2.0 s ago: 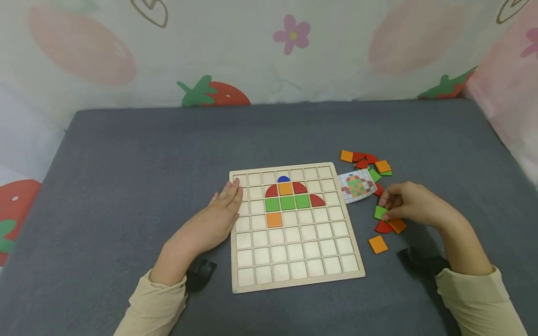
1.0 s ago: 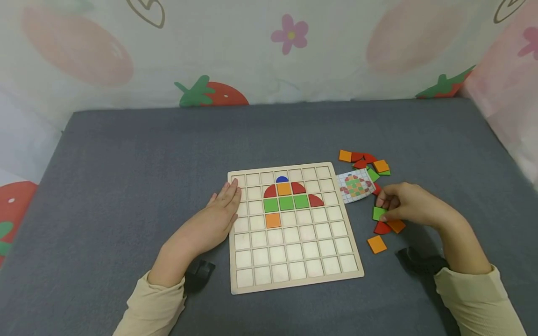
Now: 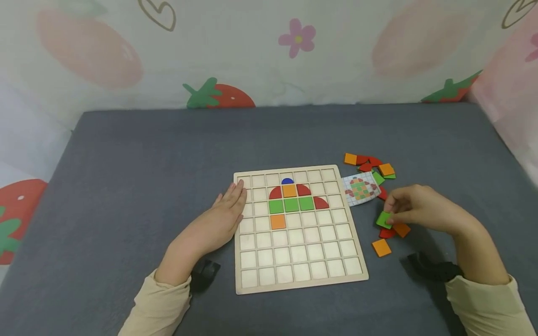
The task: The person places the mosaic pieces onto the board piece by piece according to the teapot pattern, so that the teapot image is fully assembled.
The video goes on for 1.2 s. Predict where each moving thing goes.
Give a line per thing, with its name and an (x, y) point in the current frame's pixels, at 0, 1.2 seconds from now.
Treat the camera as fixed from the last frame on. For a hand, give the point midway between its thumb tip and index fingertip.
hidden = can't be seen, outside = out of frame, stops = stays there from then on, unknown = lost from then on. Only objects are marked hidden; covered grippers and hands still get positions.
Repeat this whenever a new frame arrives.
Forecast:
green square tile: (385, 220) (316, 219)
right hand: (374, 215) (315, 214)

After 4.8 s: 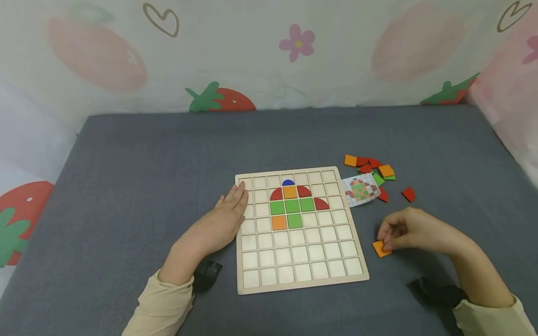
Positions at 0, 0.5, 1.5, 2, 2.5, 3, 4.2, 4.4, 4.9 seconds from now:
orange square tile: (382, 248) (380, 248) (390, 227) (392, 228) (390, 229) (382, 228) (316, 218) (313, 218) (311, 219)
right hand: (370, 240) (367, 242) (377, 224) (377, 224) (377, 228) (367, 226) (309, 215) stops

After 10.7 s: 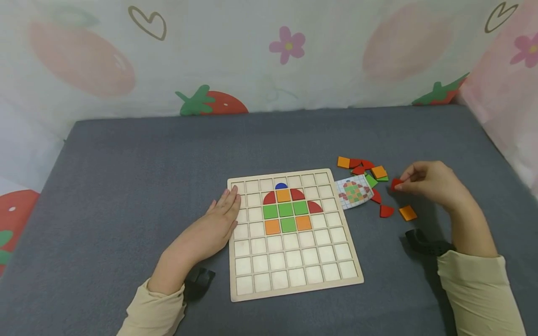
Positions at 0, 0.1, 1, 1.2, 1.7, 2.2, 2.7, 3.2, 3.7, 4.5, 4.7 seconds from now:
red quarter-circle tile: (397, 185) (397, 183) (387, 181) (382, 182) (352, 198) (338, 216) (335, 219) stops
right hand: (385, 184) (386, 183) (376, 181) (373, 182) (347, 196) (331, 211) (330, 215) (327, 215) (336, 206) (372, 187) (374, 187)

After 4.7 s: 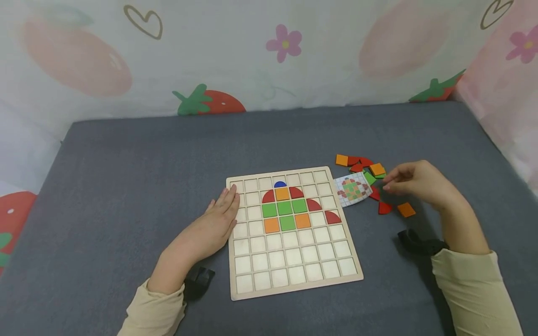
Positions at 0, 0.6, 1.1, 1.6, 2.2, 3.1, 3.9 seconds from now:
orange square tile: (377, 169) (377, 169) (376, 169) (378, 171) (390, 177) (393, 187) (393, 187)
right hand: (372, 184) (375, 171) (366, 166) (367, 169) (384, 173) (369, 176) unknown

